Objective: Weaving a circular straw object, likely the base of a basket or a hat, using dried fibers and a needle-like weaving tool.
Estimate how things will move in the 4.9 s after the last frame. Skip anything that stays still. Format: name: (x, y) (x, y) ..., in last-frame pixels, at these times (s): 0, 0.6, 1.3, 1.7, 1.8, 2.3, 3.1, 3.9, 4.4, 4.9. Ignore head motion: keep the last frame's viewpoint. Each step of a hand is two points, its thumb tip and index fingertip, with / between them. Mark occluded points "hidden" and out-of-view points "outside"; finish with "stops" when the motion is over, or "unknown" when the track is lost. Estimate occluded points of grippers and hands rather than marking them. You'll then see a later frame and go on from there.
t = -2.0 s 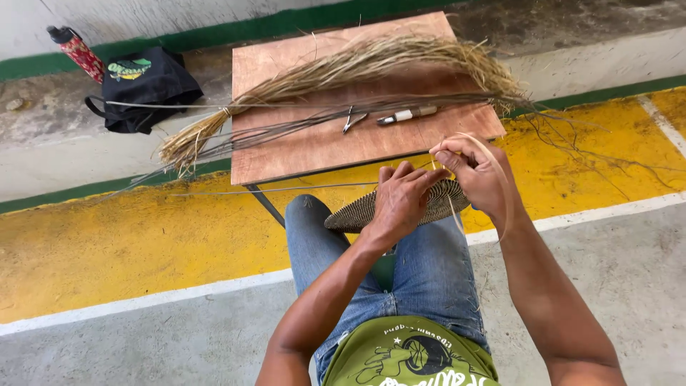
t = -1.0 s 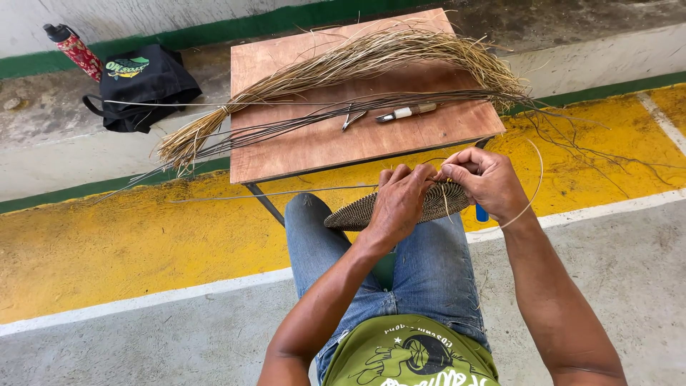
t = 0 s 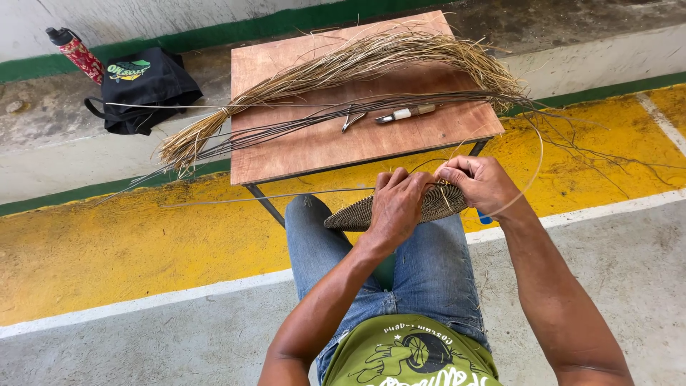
blue-handled weaving awl: (482, 209) (481, 210) (481, 212) (482, 205) (482, 203) (483, 194) (481, 200) (486, 185) hidden hidden
pale straw weaving strand: (538, 172) (528, 167) (523, 169) (515, 132) (522, 153) (516, 130) (537, 140) (454, 96) (504, 103) (462, 75)
left hand: (429, 189)/(434, 181) (427, 191)/(431, 182) (428, 194)/(430, 186) (427, 177)/(431, 170) (430, 176)/(436, 166) (426, 181)/(440, 165) (424, 178)/(438, 163) (421, 181)/(438, 164) (428, 180)/(440, 166) (431, 175)/(440, 160)
right hand: (443, 170)/(438, 175) (439, 177)/(435, 183) (438, 181)/(434, 186) (469, 157)/(471, 145) (456, 167)/(458, 155) (437, 154)/(438, 153) (473, 169)/(476, 169) (469, 165)/(468, 155) (444, 186)/(447, 171) (449, 155)/(449, 152)

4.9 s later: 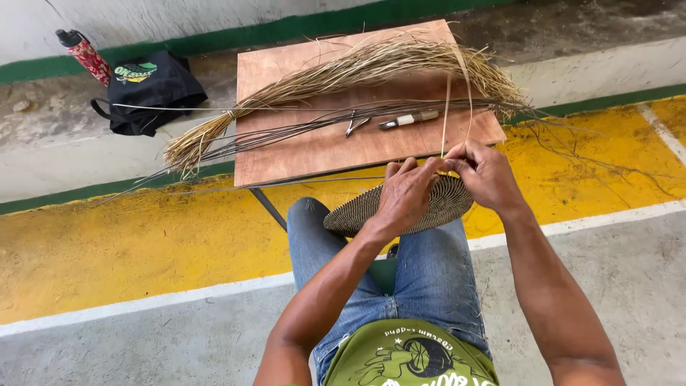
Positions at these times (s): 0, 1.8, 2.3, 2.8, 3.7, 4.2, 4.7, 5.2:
blue-handled weaving awl: hidden hidden (475, 204) (483, 217) (478, 214) (473, 216) hidden hidden
pale straw weaving strand: (466, 80) hidden (449, 210) (514, 210) (504, 194) (513, 217) (525, 189) (492, 187)
left hand: (435, 178)/(443, 164) (428, 186)/(446, 170) (428, 206)/(449, 184) (434, 198)/(439, 181) (432, 202)/(441, 184) (436, 196)/(439, 186) (432, 192)/(441, 181) (431, 196)/(444, 180)

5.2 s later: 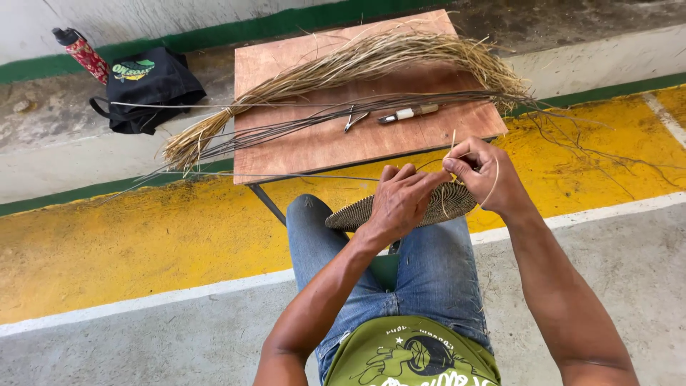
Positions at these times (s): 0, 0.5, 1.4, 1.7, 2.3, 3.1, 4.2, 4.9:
blue-handled weaving awl: hidden hidden (537, 222) (475, 249) (438, 214) (436, 225) stops
pale straw weaving strand: (494, 182) (473, 189) (514, 199) (519, 95) (461, 128) (483, 135) (471, 141) (475, 134)
left hand: (432, 191)/(446, 176) (425, 182)/(442, 162) (424, 180)/(435, 166) (426, 180)/(419, 172) (415, 176)/(407, 172) (421, 189)/(412, 182) (418, 193)/(411, 185) (414, 192)/(409, 185)
right hand: (447, 163)/(451, 162) (440, 188)/(442, 175) (570, 189)/(567, 197) (493, 204)/(495, 181) (427, 218)/(428, 194) (435, 201)/(430, 187) (435, 202)/(426, 187) (432, 200)/(421, 187)

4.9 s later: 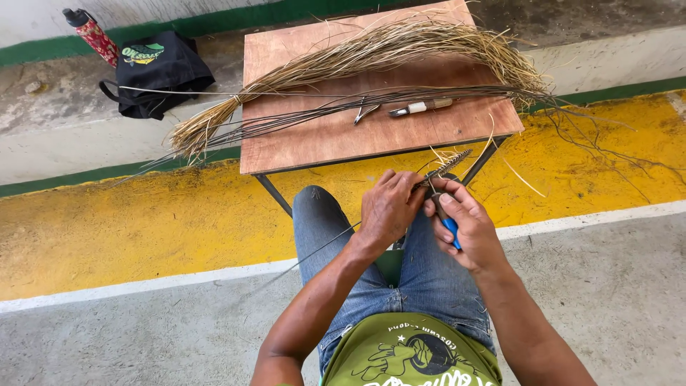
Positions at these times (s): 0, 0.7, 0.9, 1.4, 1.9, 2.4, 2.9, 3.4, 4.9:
round woven straw disc: (409, 193) (410, 193) (410, 192) (411, 189) (411, 189) (410, 188) (411, 187) (410, 187) (402, 216)
blue-handled weaving awl: (448, 222) (445, 223) (443, 216) (443, 219) (434, 209) (432, 209) (439, 217) (439, 222) (480, 227)
pale straw weaving strand: (492, 131) (491, 121) (494, 110) (498, 118) (494, 109) (483, 100) (489, 95) (488, 96) (485, 242)
left hand: (426, 189)/(421, 182) (426, 188)/(420, 182) (424, 183)/(414, 181) (425, 185)/(415, 185) (424, 186)/(415, 184) (420, 185)/(412, 180) (420, 187)/(411, 185) (421, 187)/(410, 187) (412, 227)/(415, 211)
right hand: (444, 199)/(433, 185) (441, 197)/(435, 182) (441, 198)/(435, 178) (439, 195)/(432, 179) (431, 206)/(430, 185) (431, 206)/(425, 183) (436, 200)/(427, 182) (435, 199)/(426, 184) (453, 224)/(456, 212)

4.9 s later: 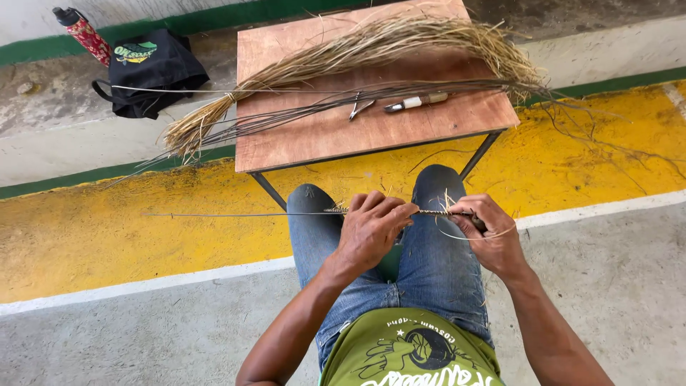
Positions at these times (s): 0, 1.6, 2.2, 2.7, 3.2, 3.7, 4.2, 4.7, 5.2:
round woven straw disc: (399, 212) (395, 200) (403, 196) (399, 195) (405, 200) (403, 199) (403, 203) stops
blue-handled weaving awl: (477, 222) (499, 188) (480, 163) (485, 162) (491, 161) (497, 161) (482, 176) (479, 177) (474, 184)
pale straw weaving strand: (482, 237) (503, 169) (527, 73) (563, 159) (602, 251) (491, 244) (511, 313) (532, 291) (461, 269)
left hand: (409, 223)/(412, 207) (447, 165)/(445, 164) (434, 161)/(433, 158) (422, 152)/(424, 152) (427, 162)/(430, 159) (433, 174)/(436, 167) (445, 182)/(443, 174) (440, 182)/(443, 173) (438, 177)/(438, 169)
right hand: (451, 219)/(453, 207) (474, 178)/(475, 173) (456, 149)/(461, 146) unknown

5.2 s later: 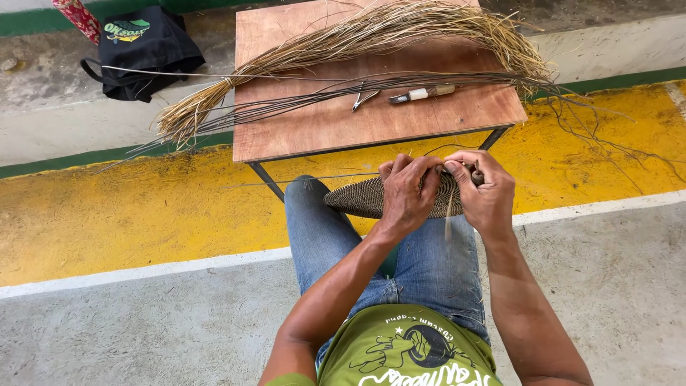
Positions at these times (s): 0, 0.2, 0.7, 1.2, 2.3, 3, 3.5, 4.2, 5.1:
blue-handled weaving awl: (477, 177) (492, 166) (498, 170) (486, 174) (481, 174) (510, 165) (510, 165) (500, 162) (482, 178)
pale straw weaving strand: (461, 263) (521, 263) (555, 243) (600, 213) (555, 142) (495, 52) (563, 66) (562, 66) (465, 54)
left hand: (441, 169)/(441, 161) (439, 173)/(442, 167) (440, 178)/(441, 173) (439, 183)/(440, 179) (440, 183)/(438, 176) (442, 153)/(440, 150) (456, 140)/(453, 135) (455, 168)/(458, 160) (448, 165)/(462, 147)
right hand: (448, 161)/(451, 157) (467, 150)/(466, 151) (471, 165)/(471, 166) (458, 174)/(458, 176) (452, 174)/(450, 177) (477, 155)/(480, 147) (479, 152)/(483, 143) (478, 146)/(485, 147) (460, 161)/(466, 155)

